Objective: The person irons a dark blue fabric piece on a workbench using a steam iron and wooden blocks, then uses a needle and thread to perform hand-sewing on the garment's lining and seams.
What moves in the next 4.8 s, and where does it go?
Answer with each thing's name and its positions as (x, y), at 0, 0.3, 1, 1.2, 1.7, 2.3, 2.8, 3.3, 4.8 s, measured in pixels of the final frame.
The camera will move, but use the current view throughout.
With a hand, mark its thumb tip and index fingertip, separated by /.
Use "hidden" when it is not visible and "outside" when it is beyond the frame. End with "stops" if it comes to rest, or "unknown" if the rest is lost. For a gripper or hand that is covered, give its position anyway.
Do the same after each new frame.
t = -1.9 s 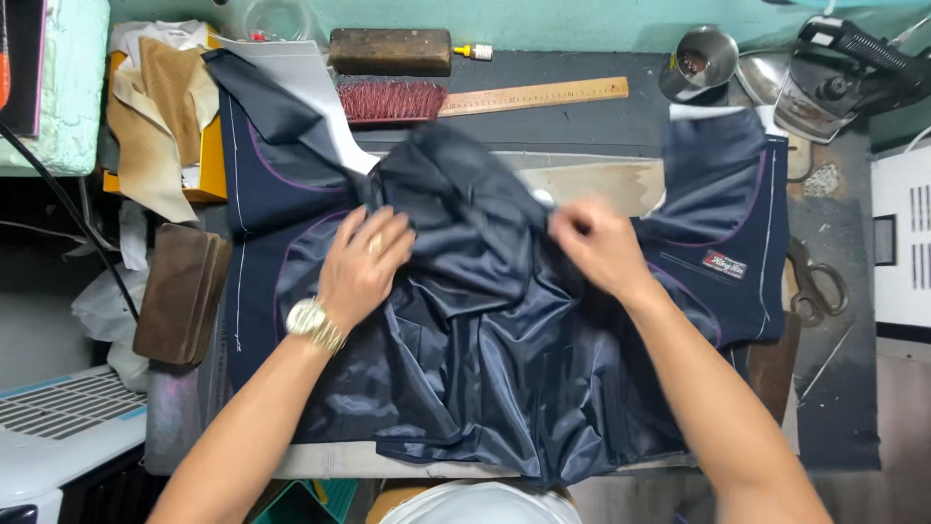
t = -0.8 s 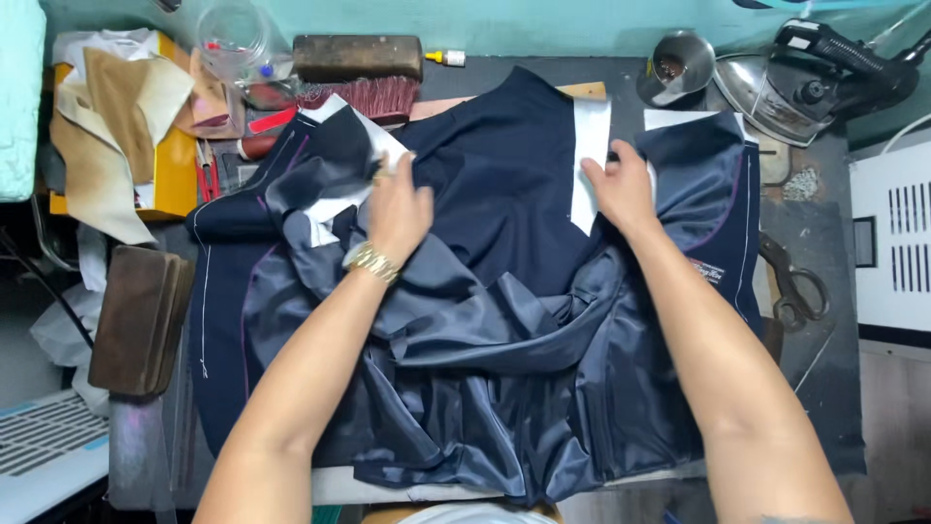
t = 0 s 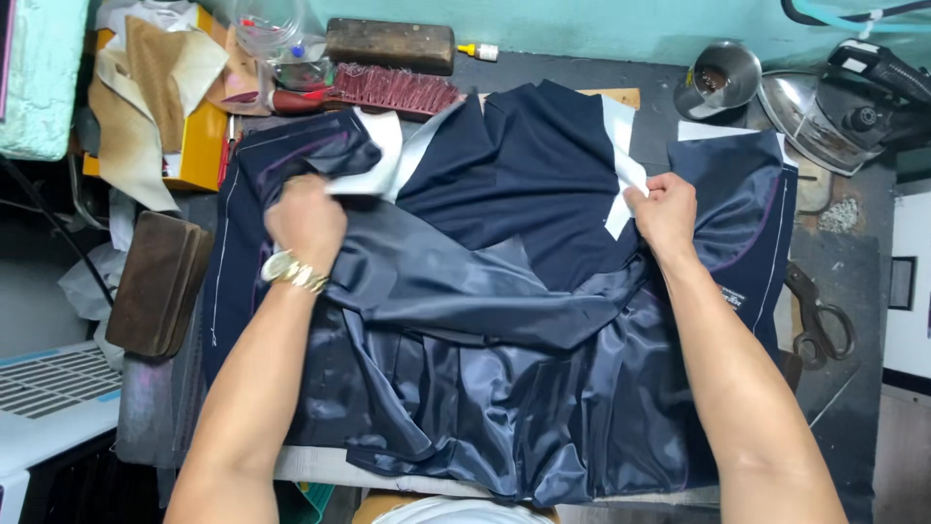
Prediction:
dark blue jacket with satin lining: (502, 313) (496, 302) (499, 276) (500, 276) (487, 278) (461, 308) (461, 315) (466, 321) (473, 334)
left hand: (321, 198)/(317, 186) (279, 180)/(263, 158) (399, 103)/(386, 99) (443, 178)/(434, 138) (420, 347)/(428, 317) (275, 432)/(246, 411) (287, 449)/(294, 438) (358, 436)/(362, 427) (178, 428)/(185, 424)
right hand: (627, 194)/(644, 189) (619, 180)/(635, 179) (635, 170)/(640, 167) (589, 203)/(616, 176) (531, 342)/(532, 325) (390, 485)/(387, 477) (425, 487)/(422, 483) (533, 462)/(530, 447) (327, 489)/(321, 486)

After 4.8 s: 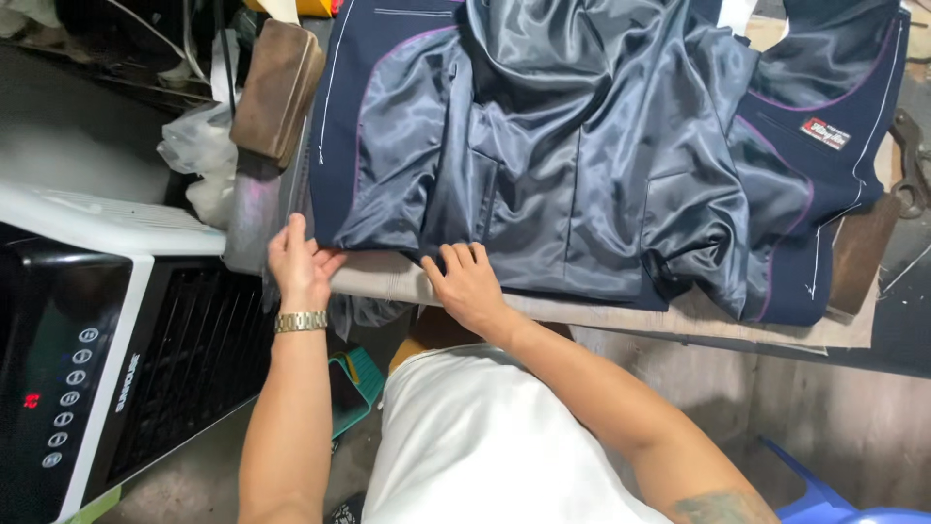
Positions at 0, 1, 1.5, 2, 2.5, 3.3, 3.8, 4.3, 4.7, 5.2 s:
dark blue jacket with satin lining: (582, 131) (566, 138) (565, 125) (572, 125) (579, 119) (541, 97) (576, 113) (630, 112) (605, 128) (576, 134)
dark brown wooden block: (863, 255) (863, 255) (863, 255) (863, 255) (863, 255) (863, 255) (863, 255) (889, 237) outside outside
left hand: (298, 213)/(294, 227) (263, 217)/(262, 210) (274, 145)/(266, 126) (320, 77)/(312, 73) (344, 27)/(318, 25) (468, 176)/(471, 151) (633, 269)/(629, 253) (666, 253)/(647, 236) (666, 239)/(651, 224) (659, 256)/(636, 244)
right hand: (434, 271)/(430, 265) (465, 202)/(472, 182) (453, 181)/(460, 163) (445, 176)/(456, 156) (449, 176)/(456, 159) (464, 190)/(470, 167) (860, 284)/(864, 285) (844, 246)/(875, 222) (876, 186)/(899, 180) (892, 176)/(905, 169)

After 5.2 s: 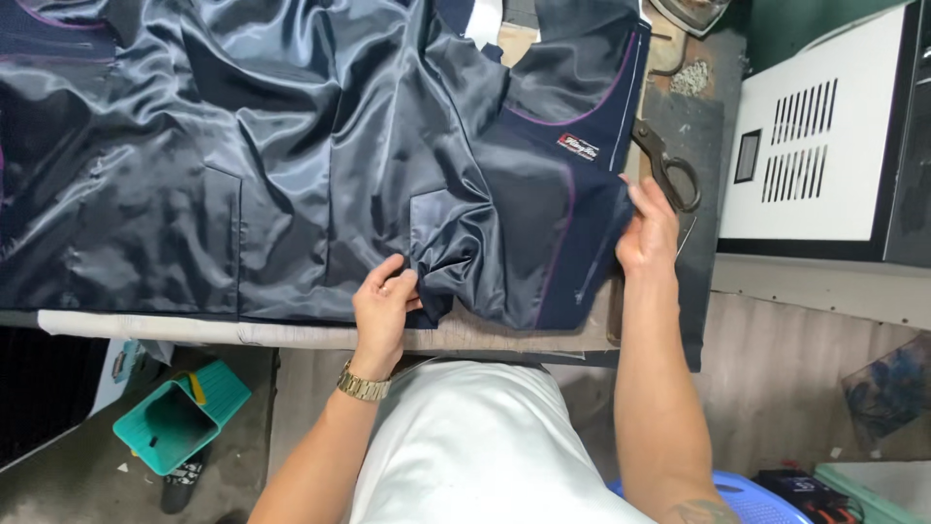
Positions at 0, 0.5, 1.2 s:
dark blue jacket with satin lining: (313, 146) (312, 151) (316, 172)
left hand: (410, 274)/(396, 260) (412, 281)/(413, 277) (404, 304)/(409, 307)
right hand: (623, 189)/(643, 180) (594, 158)/(602, 164) (639, 165)/(656, 177)

